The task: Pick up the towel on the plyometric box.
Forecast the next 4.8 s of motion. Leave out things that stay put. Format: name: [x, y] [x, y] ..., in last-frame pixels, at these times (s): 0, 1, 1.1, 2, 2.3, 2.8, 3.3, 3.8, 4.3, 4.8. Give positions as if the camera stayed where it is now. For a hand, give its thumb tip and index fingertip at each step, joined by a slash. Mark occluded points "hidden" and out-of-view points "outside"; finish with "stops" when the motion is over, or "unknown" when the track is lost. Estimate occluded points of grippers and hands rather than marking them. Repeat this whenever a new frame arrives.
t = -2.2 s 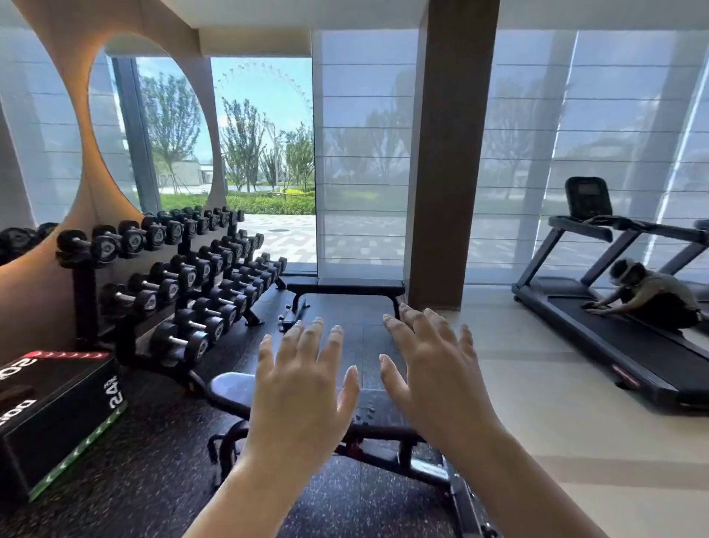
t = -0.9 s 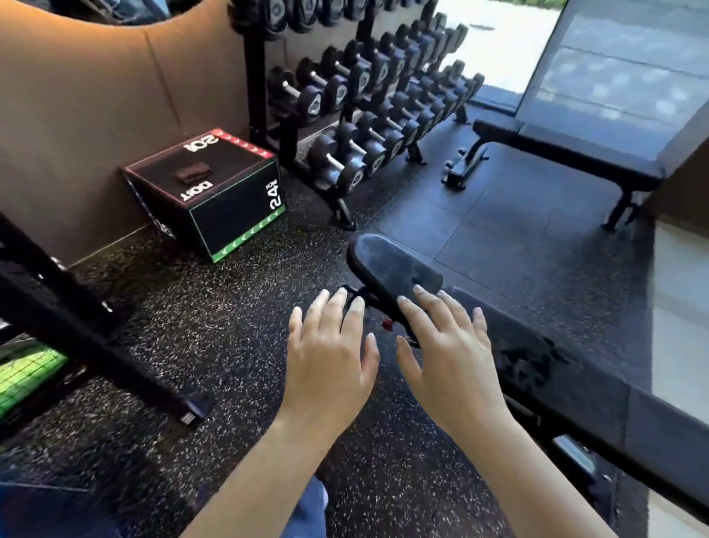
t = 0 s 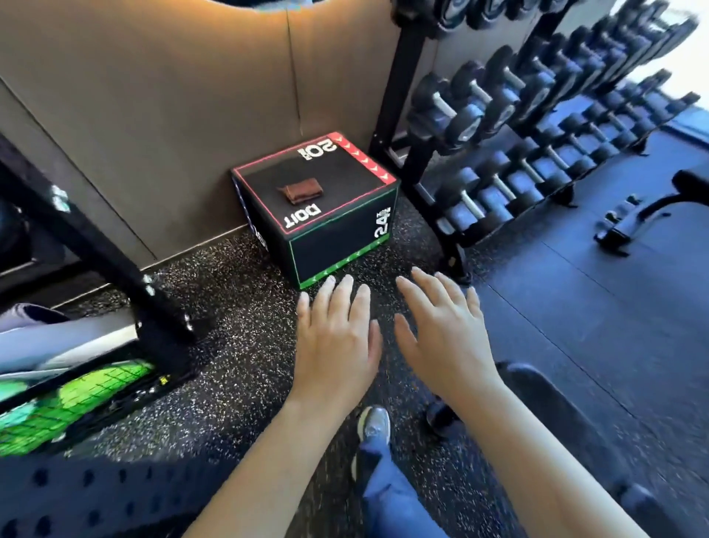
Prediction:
brown folded towel: [302, 191] [302, 191] [302, 191] [302, 191] [302, 191] [302, 188] [306, 185] [316, 153] [335, 123] [381, 118]
left hand: [370, 320]/[358, 293] [288, 129]/[284, 129] [280, 125]/[277, 126] [288, 203]/[286, 194] [292, 209]/[290, 199] [297, 199]/[294, 190] [299, 184]/[299, 181] [310, 144]/[312, 148] [325, 110]/[322, 104] [368, 110]/[366, 111]
right hand: [399, 320]/[404, 285] [311, 131]/[311, 119] [303, 129]/[302, 113] [305, 201]/[302, 188] [307, 208]/[302, 195] [304, 194]/[301, 193] [308, 183]/[304, 181] [317, 159]/[313, 153] [341, 124]/[336, 116] [382, 119]/[385, 107]

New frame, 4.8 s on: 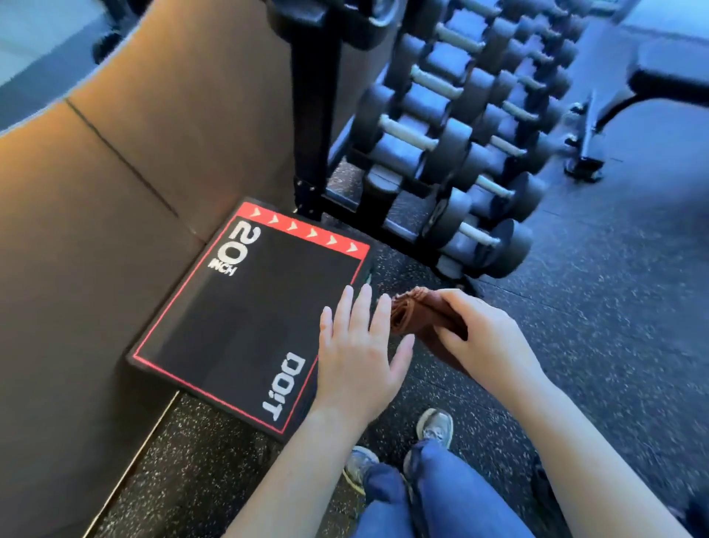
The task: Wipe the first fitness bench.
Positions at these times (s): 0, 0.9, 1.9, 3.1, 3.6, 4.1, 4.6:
brown folded towel: [428, 322] outside outside outside outside outside outside
left hand: [404, 334]/[379, 305] outside outside outside/[706, 531] outside/[708, 533] outside/[701, 526] outside/[695, 523]
right hand: [436, 329]/[424, 297] outside outside outside outside outside outside

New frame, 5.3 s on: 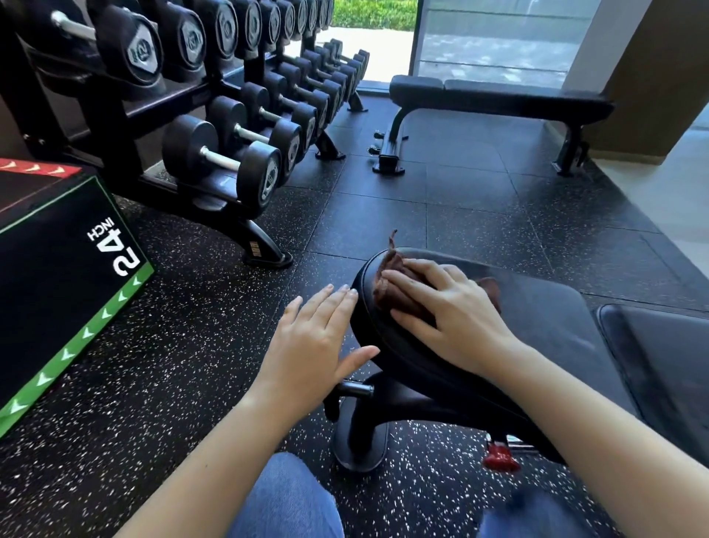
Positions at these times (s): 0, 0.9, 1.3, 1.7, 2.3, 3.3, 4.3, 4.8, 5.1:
brown folded towel: [410, 288] [393, 271] [455, 351] [414, 321] [419, 350] [452, 283] [500, 296] [526, 353] [493, 281]
left hand: [376, 332]/[344, 299] [365, 354]/[332, 307] [404, 371]/[362, 302] [379, 363]/[343, 271] [360, 409]/[324, 325] [399, 393]/[392, 309] [465, 392]/[467, 358] [465, 395]/[467, 359] [473, 400]/[475, 360]
right hand: [390, 305]/[382, 269] [364, 279]/[367, 247] [437, 371]/[428, 327] [390, 339]/[379, 303] [394, 369]/[373, 332] [419, 290]/[419, 261] [474, 297]/[475, 270] [502, 364]/[488, 327] [472, 284]/[473, 259]

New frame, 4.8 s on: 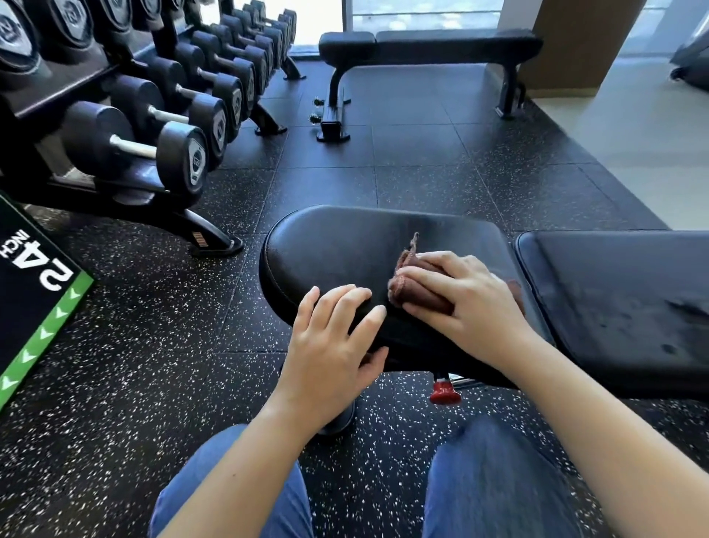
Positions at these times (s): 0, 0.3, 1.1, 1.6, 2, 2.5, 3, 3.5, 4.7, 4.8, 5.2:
brown folded towel: [429, 287] [405, 226] [491, 266] [433, 213] [502, 286] [500, 255] [516, 351] [514, 363] [612, 327] [637, 341] [561, 267]
left hand: [378, 339]/[375, 304] [385, 342]/[383, 304] [442, 344]/[433, 308] [442, 342]/[432, 302] [441, 341]/[432, 305] [443, 341]/[430, 306] [435, 343]/[425, 310] [438, 346]/[424, 310] [564, 345]/[530, 320] [560, 349]/[528, 322] [552, 336]/[522, 297]
right hand: [404, 302]/[395, 270] [384, 232]/[385, 208] [472, 273]/[470, 251] [412, 218]/[410, 198] [484, 294]/[477, 266] [481, 261]/[482, 237] [492, 362]/[499, 318] [506, 363]/[471, 346] [591, 359]/[555, 312] [618, 374]/[569, 334] [530, 276]/[523, 259]

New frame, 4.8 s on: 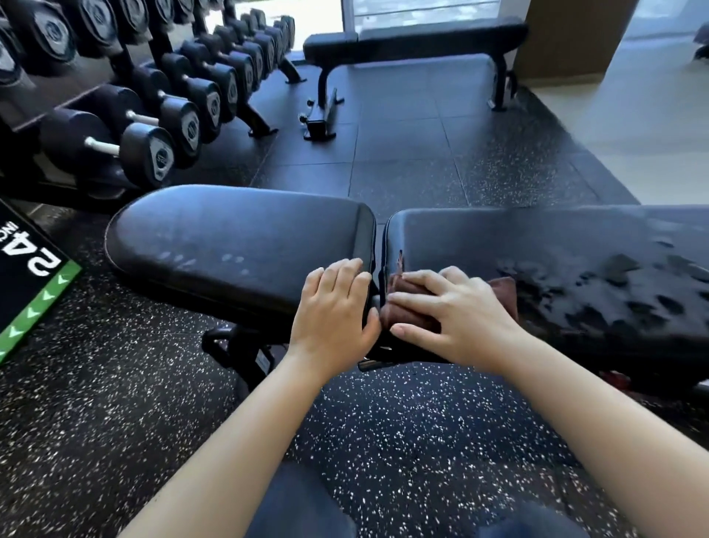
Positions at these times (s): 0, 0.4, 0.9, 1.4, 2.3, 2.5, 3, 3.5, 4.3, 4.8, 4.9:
brown folded towel: [430, 302] [407, 239] [408, 274] [404, 248] [422, 302] [424, 309] [498, 300] [536, 301] [458, 237] [478, 279] [471, 250]
left hand: [370, 311]/[358, 289] [361, 298]/[352, 265] [359, 302]/[351, 279] [354, 297]/[345, 277] [353, 330]/[352, 298] [354, 330]/[351, 298] [354, 328]/[352, 302] [355, 330]/[353, 305] [428, 335]/[410, 308] [430, 337]/[413, 305] [429, 337]/[415, 306]
right hand: [391, 329]/[385, 298] [372, 247]/[382, 233] [379, 286]/[383, 279] [375, 255]/[379, 245] [376, 307]/[387, 307] [382, 319]/[386, 315] [465, 308]/[460, 291] [507, 317]/[500, 299] [446, 244]/[446, 215] [463, 292]/[460, 267] [461, 259]/[458, 234]

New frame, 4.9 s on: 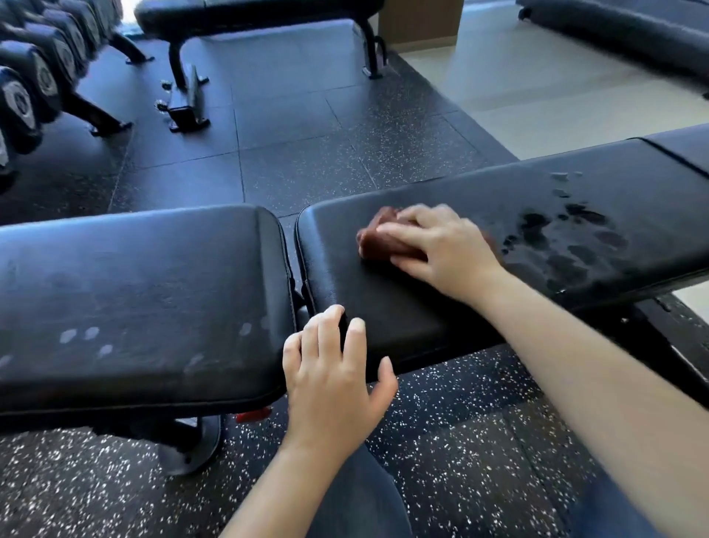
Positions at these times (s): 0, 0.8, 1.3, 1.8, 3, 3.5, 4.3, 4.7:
brown folded towel: [397, 241] [430, 206] [514, 266] [510, 233] [579, 296] [597, 291] [535, 214] [504, 195]
left hand: [378, 354]/[354, 323] [463, 324]/[423, 300] [487, 333]/[449, 304] [506, 329]/[478, 296] [504, 332]/[477, 297] [495, 334]/[484, 294] [556, 307]/[506, 283] [552, 299]/[512, 272]
right hand: [389, 253]/[379, 224] [424, 212]/[410, 188] [516, 292]/[484, 269] [507, 253]/[492, 223] [585, 323]/[568, 310] [594, 308]/[569, 290] [531, 228]/[515, 197] [499, 204]/[482, 178]

